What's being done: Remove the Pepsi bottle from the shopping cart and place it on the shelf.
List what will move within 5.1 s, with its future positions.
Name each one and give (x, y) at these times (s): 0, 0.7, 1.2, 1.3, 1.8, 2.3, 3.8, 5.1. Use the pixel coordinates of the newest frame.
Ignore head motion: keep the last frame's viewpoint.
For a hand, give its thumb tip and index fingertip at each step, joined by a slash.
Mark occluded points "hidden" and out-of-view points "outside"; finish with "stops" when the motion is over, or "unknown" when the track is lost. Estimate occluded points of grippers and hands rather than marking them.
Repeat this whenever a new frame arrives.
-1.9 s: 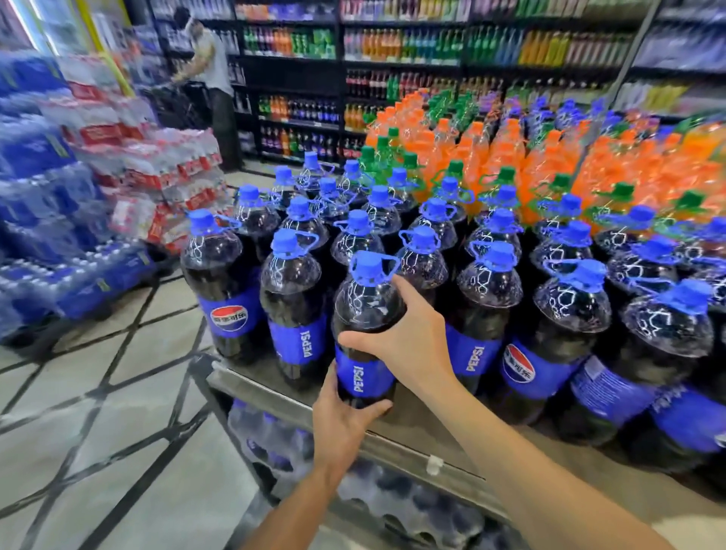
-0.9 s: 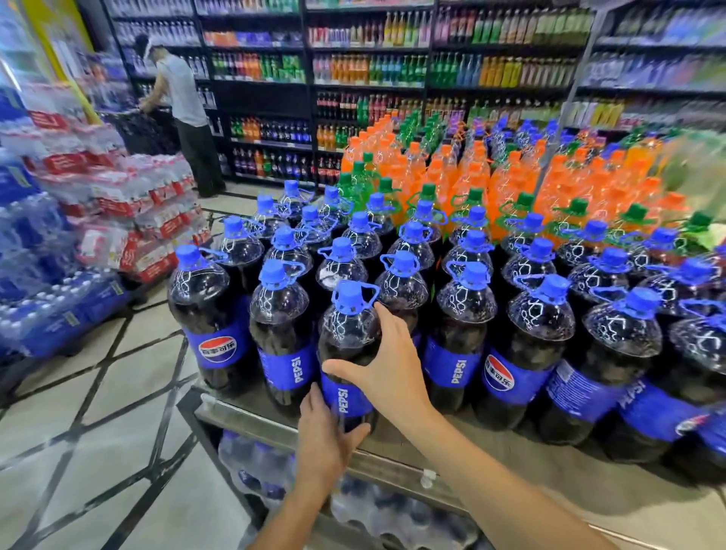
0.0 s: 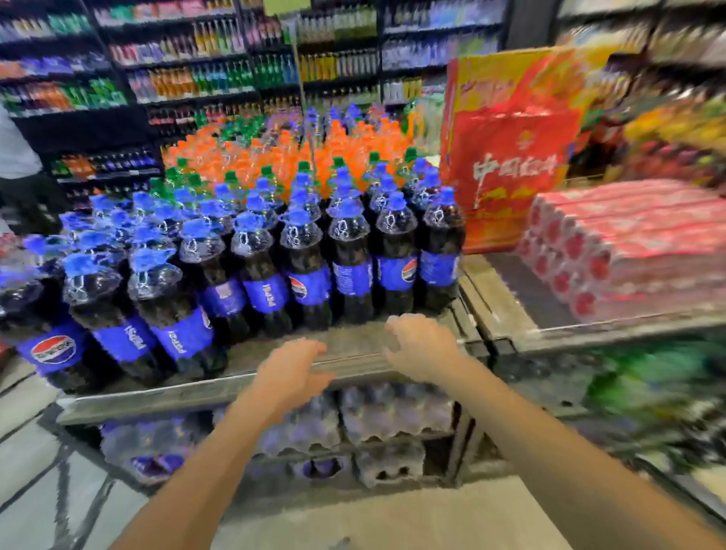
left hand: (330, 371)/(323, 344) (719, 385)/(707, 368) outside outside outside outside outside outside
right hand: (381, 346)/(392, 333) outside outside outside outside outside outside outside

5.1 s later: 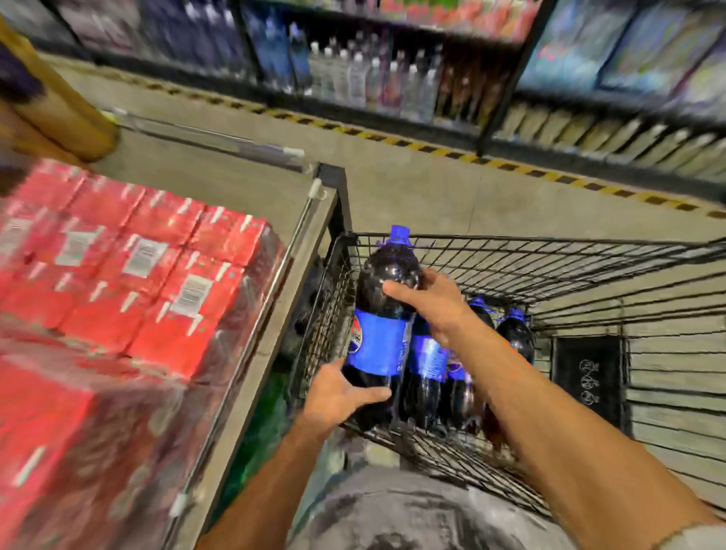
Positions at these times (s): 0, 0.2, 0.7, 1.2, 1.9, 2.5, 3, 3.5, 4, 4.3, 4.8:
large Pepsi bottle: (382, 329) (386, 322) (359, 323) outside hidden hidden hidden hidden hidden hidden hidden
left hand: (386, 402)/(371, 383) (395, 405)/(373, 374) (402, 440)/(358, 398) outside unknown
right hand: (384, 295)/(392, 281) (387, 278)/(401, 263) (334, 268)/(359, 217) unknown

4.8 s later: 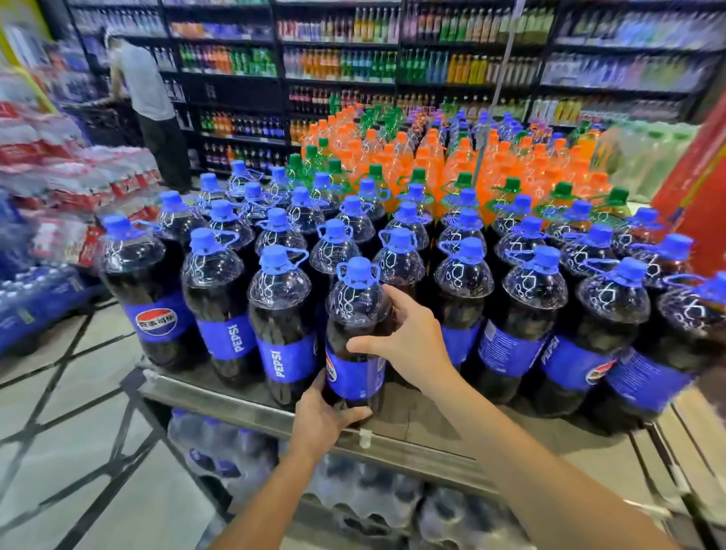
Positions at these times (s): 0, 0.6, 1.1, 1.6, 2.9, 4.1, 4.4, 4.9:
left hand: (365, 419)/(344, 376) (367, 412)/(339, 393) (412, 439)/(390, 408) outside unknown
right hand: (342, 347)/(375, 288) (348, 350)/(393, 295) (480, 399)/(486, 378) outside unknown

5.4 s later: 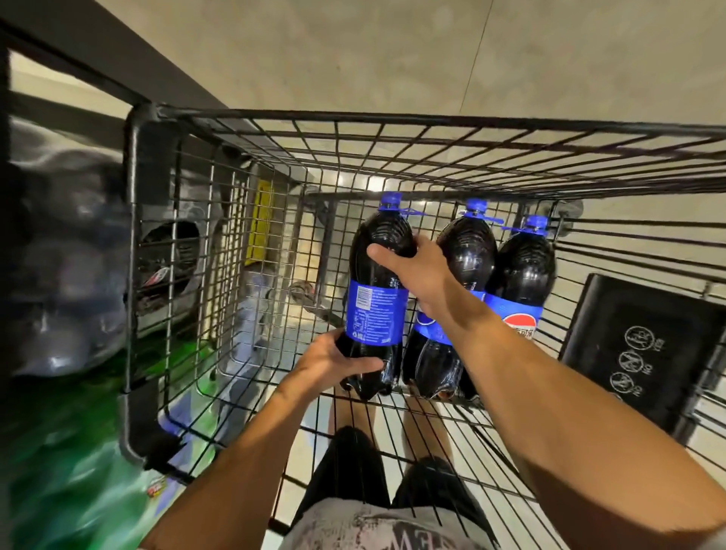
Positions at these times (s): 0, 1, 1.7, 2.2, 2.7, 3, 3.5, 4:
large Pepsi bottle: (378, 301) (380, 385) hidden hidden outside outside outside outside
left hand: (382, 370)/(368, 338) (418, 545)/(366, 460) unknown
right hand: (368, 251)/(388, 244) (375, 425)/(412, 369) unknown

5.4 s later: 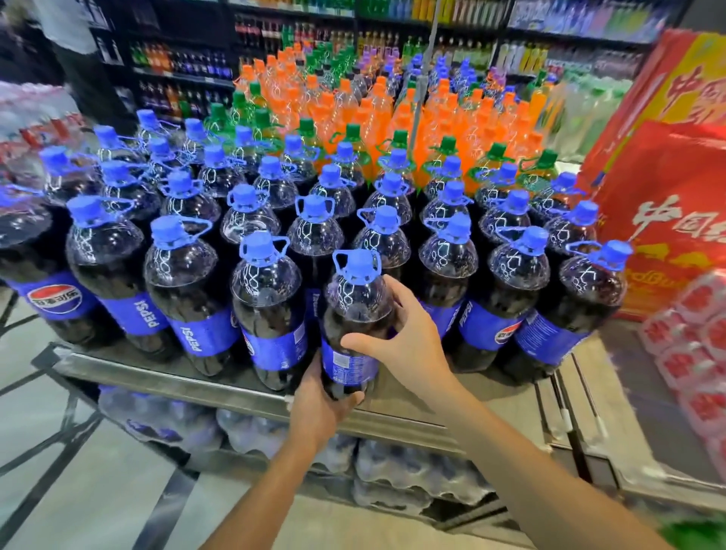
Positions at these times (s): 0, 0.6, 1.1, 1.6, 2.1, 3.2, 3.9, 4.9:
left hand: (361, 398)/(340, 351) (397, 440)/(377, 405) outside outside outside outside outside outside
right hand: (339, 342)/(379, 276) (485, 412)/(480, 383) outside outside outside outside outside outside

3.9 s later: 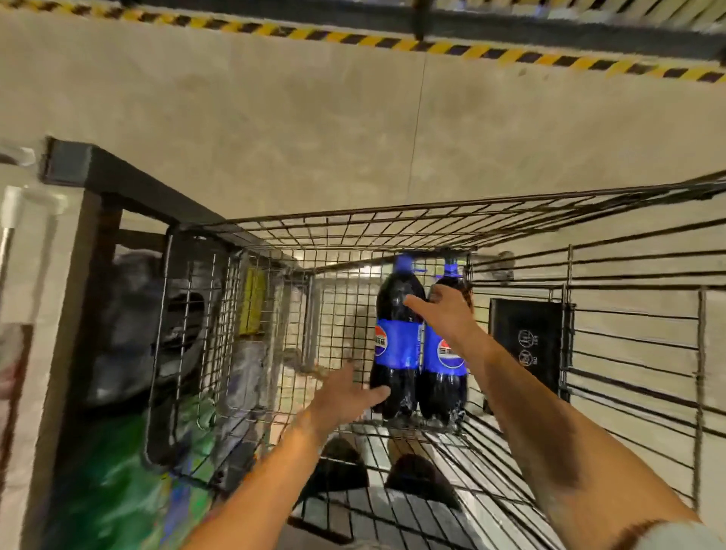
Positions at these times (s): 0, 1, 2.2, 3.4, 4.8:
large Pepsi bottle: (397, 340) (392, 345) (216, 454) hidden hidden
left hand: (388, 392)/(363, 372) (404, 398)/(384, 382) outside/(228, 473) unknown
right hand: (408, 300)/(426, 296) (379, 305)/(403, 293) outside/(128, 310) unknown

